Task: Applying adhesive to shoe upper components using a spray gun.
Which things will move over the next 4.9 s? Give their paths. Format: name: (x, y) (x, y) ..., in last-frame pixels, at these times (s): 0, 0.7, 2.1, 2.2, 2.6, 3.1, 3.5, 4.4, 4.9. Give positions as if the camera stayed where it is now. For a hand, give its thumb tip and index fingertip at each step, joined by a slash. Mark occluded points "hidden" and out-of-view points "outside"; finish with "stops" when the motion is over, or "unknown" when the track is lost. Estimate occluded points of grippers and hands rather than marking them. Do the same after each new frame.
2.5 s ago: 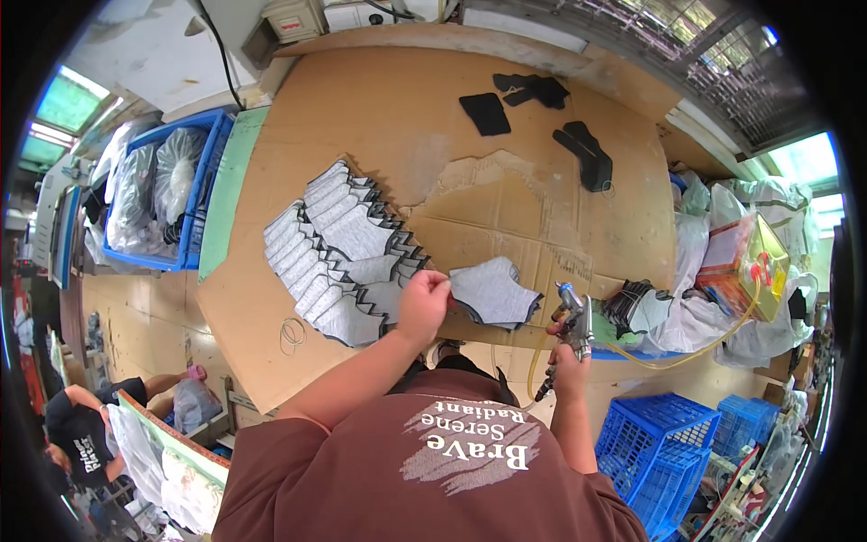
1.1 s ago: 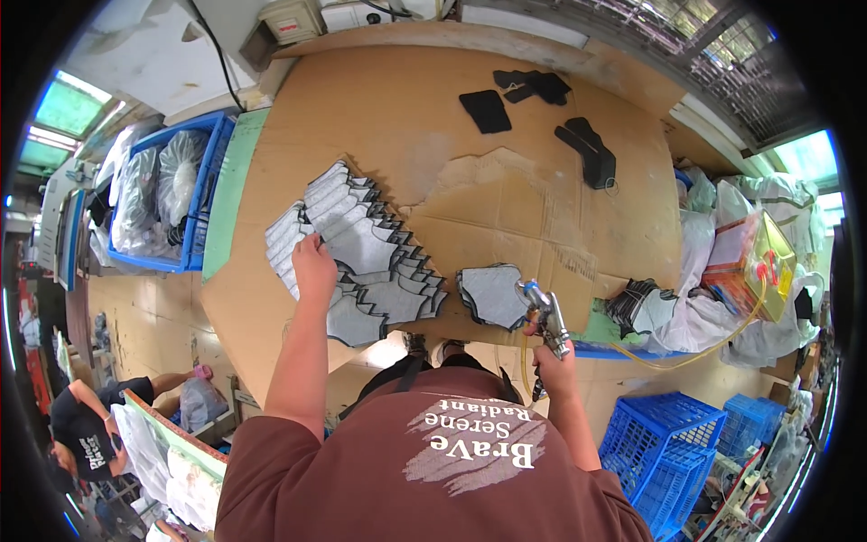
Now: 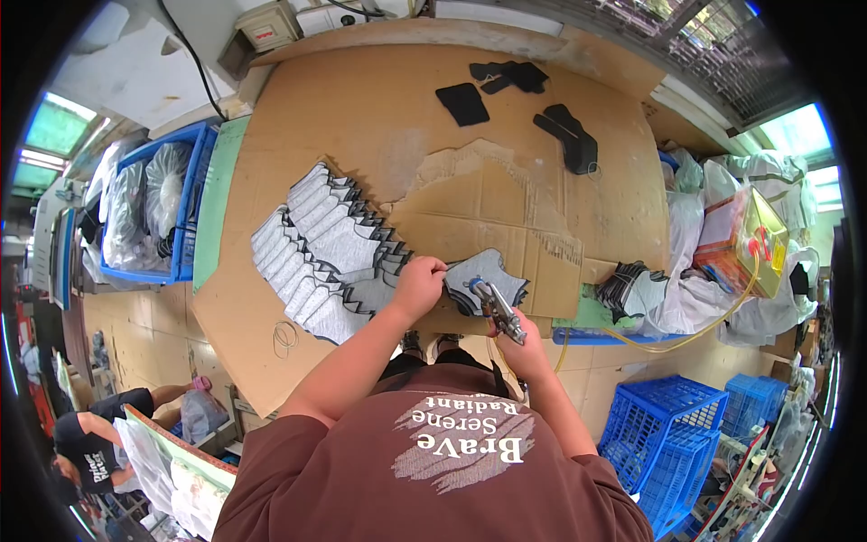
metal spray gun: (501, 312) (521, 303) (506, 315) (505, 316) (498, 319) (493, 314) (499, 311) (522, 303) (515, 298)
gray fabric shoe piece: (482, 279) (476, 278) (357, 258) stops
gray fabric shoe piece: hidden hidden (478, 285) (479, 283) (479, 282) (481, 279) (479, 280) (467, 287) (466, 302)
left hand: (440, 273)/(440, 269) (441, 272)/(440, 268) (444, 291)/(439, 285) (444, 285)/(439, 280) (442, 279)/(441, 276) (440, 277)/(440, 273) (440, 278)/(440, 273) (429, 284)/(432, 279) (426, 294)/(432, 291)
right hand: (501, 336)/(494, 325) (514, 329)/(510, 315) (504, 341)/(497, 327) (506, 343)/(497, 328) (503, 347)/(494, 331) (498, 340)/(489, 328) (500, 338)/(493, 327) (516, 331)/(509, 316) (512, 323)/(504, 310)

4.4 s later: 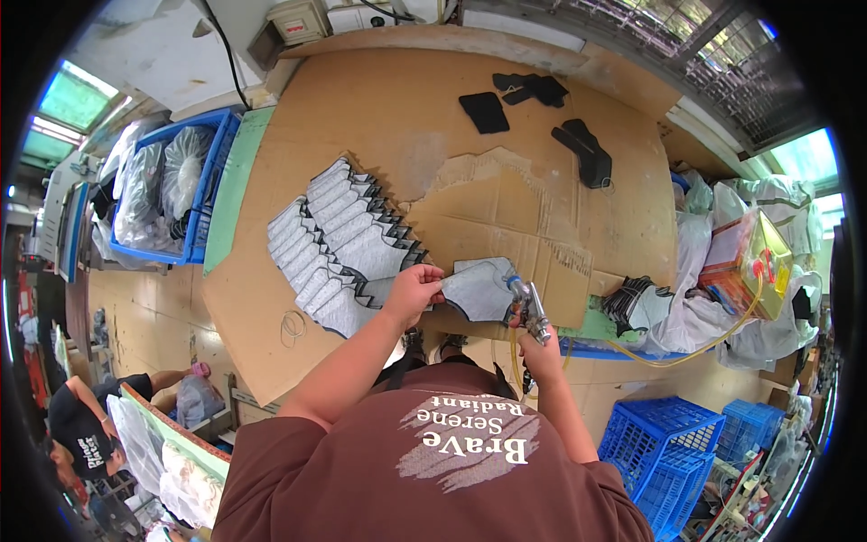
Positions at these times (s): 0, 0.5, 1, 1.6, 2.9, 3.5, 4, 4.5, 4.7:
gray fabric shoe piece: (477, 291) (476, 305) (379, 264) (378, 265) (378, 265) hidden hidden hidden hidden
gray fabric shoe piece: hidden (482, 278) (482, 278) (486, 284) (487, 286) (387, 279) (438, 186) stops
left hand: (441, 285)/(443, 281) (438, 294)/(444, 291) (342, 267)/(344, 259) (456, 275)/(454, 273) (453, 276)/(453, 277) (348, 278)/(347, 275) (258, 331)/(251, 341) (245, 363)/(253, 369) (256, 364)/(266, 367)

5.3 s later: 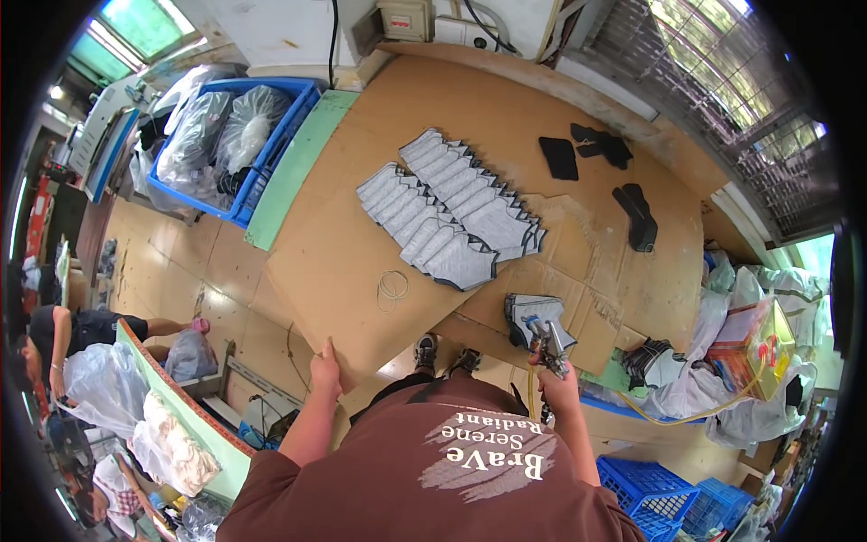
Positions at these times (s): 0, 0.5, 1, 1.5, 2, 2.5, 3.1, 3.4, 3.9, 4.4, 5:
rubber bands: (393, 287) (393, 287) (405, 274) (445, 230) (494, 242) stops
gray fabric shoe piece: (536, 318) (536, 318) (536, 318) (536, 318) (536, 318) (536, 318) (534, 320) (535, 321) (527, 321) (357, 240) (345, 220)
left hand: (323, 341)/(328, 349) (339, 333)/(340, 339) (396, 273)/(385, 269) (435, 237)/(430, 239) (483, 237)/(483, 236) (496, 290)/(490, 285) (505, 321)/(502, 305) (506, 319)/(501, 306) (502, 309)/(499, 303) (325, 236)/(328, 234) (459, 284)/(456, 276)
right hand: (539, 370)/(536, 359) (538, 369)/(534, 354) (546, 372)/(541, 355) (547, 379)/(544, 356) (544, 387)/(540, 365) (546, 384)/(543, 365) (540, 374)/(535, 362) (540, 375)/(536, 363) (552, 373)/(552, 359) (547, 383)/(543, 363) (538, 381)/(534, 361)

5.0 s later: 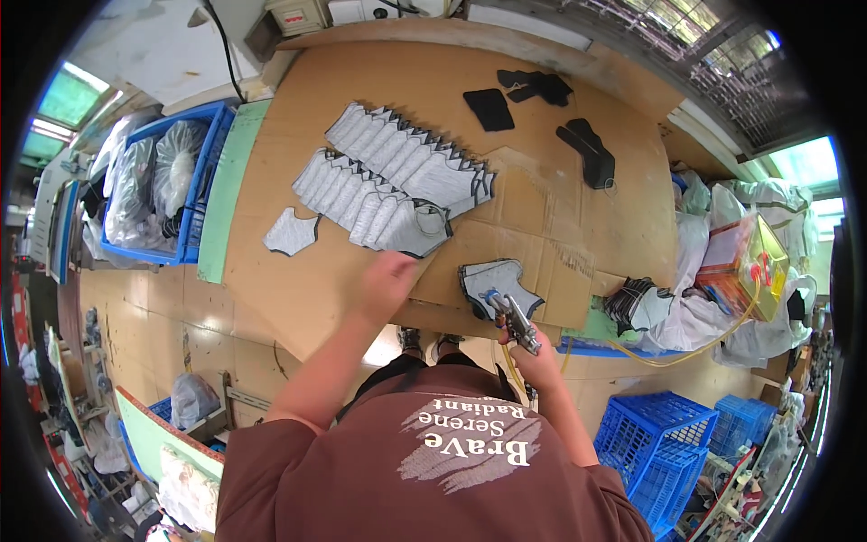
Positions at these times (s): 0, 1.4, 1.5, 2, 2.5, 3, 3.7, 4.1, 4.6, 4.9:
gray fabric shoe piece: (290, 233) (290, 233) (290, 233) (290, 233) hidden hidden (277, 213) (270, 217) stops
gray fabric shoe piece: (493, 286) (305, 252) (298, 249) (294, 239) (285, 227) (291, 234) (288, 219) (279, 222) (294, 229) (295, 229)
left hand: (406, 268)/(401, 260) (274, 259)/(272, 259) (271, 257)/(268, 257) (322, 262)/(308, 244) (315, 238)/(308, 230) (318, 247)/(313, 246) (281, 224)/(279, 220) (286, 243)/(284, 239) (284, 238)/(270, 245) (285, 241)/(277, 246)

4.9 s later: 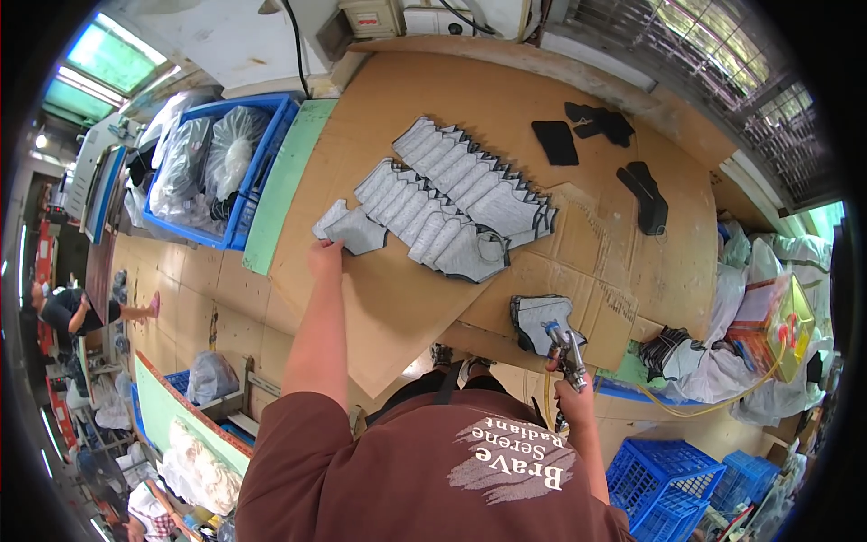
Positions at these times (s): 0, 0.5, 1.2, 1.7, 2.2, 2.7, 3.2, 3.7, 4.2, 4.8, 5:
metal spray gun: (566, 355) (566, 355) (560, 357) (558, 355) (576, 352) (568, 352) (564, 355) (549, 353) (570, 347) (565, 351) (563, 352)
gray fabric shoe piece: (540, 320) (540, 320) (546, 321) (545, 321) (533, 319) (353, 240) (354, 242) (357, 244) (357, 244) hidden hidden
gray fabric shoe piece: hidden hidden hidden hidden hidden (540, 318) (540, 318) (540, 318) (538, 318) (368, 266) (363, 250)
left hand: (340, 242)/(331, 245) (325, 249)/(314, 251) (513, 320)/(511, 308) (512, 316)/(508, 309) (491, 306)/(489, 302) (323, 249)/(323, 244) (321, 244)/(319, 240) (464, 291)/(464, 285) (506, 306)/(504, 300) (335, 267)/(336, 264) (329, 254)/(331, 252)
right hand: (560, 389)/(554, 365) (559, 389)/(554, 362) (553, 381)/(549, 364) (551, 378)/(548, 366) (562, 377)/(562, 359) (561, 383)/(555, 363) (555, 384)/(551, 361) (545, 376)/(541, 364) (559, 370)/(557, 360) (557, 382)/(552, 360) (556, 383)/(550, 360)

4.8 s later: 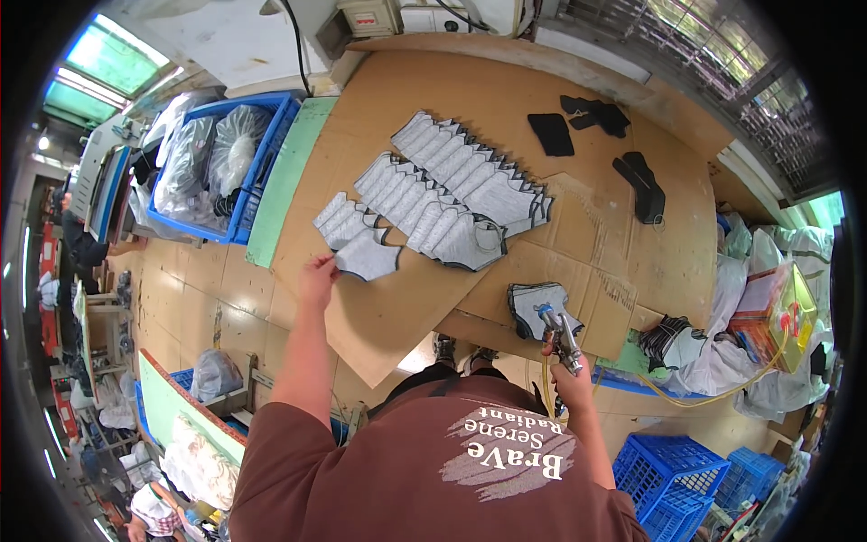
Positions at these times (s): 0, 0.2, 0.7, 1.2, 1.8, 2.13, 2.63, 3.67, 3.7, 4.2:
gray fabric shoe piece: (539, 308) (539, 308) (539, 308) (542, 308) (501, 292) (371, 264) (369, 254) (369, 254) (369, 254) hidden
gray fabric shoe piece: hidden hidden hidden hidden (538, 310) (538, 310) (538, 310) (530, 308) (528, 308) (377, 271)
left hand: (334, 260)/(335, 256) (328, 247)/(330, 245) (335, 247)/(332, 242) (507, 307)/(505, 294) (457, 288)/(456, 284) (337, 270)/(338, 266) (443, 289)/(438, 282) (494, 302)/(492, 295) (488, 303)/(486, 297) (345, 276)/(341, 273)

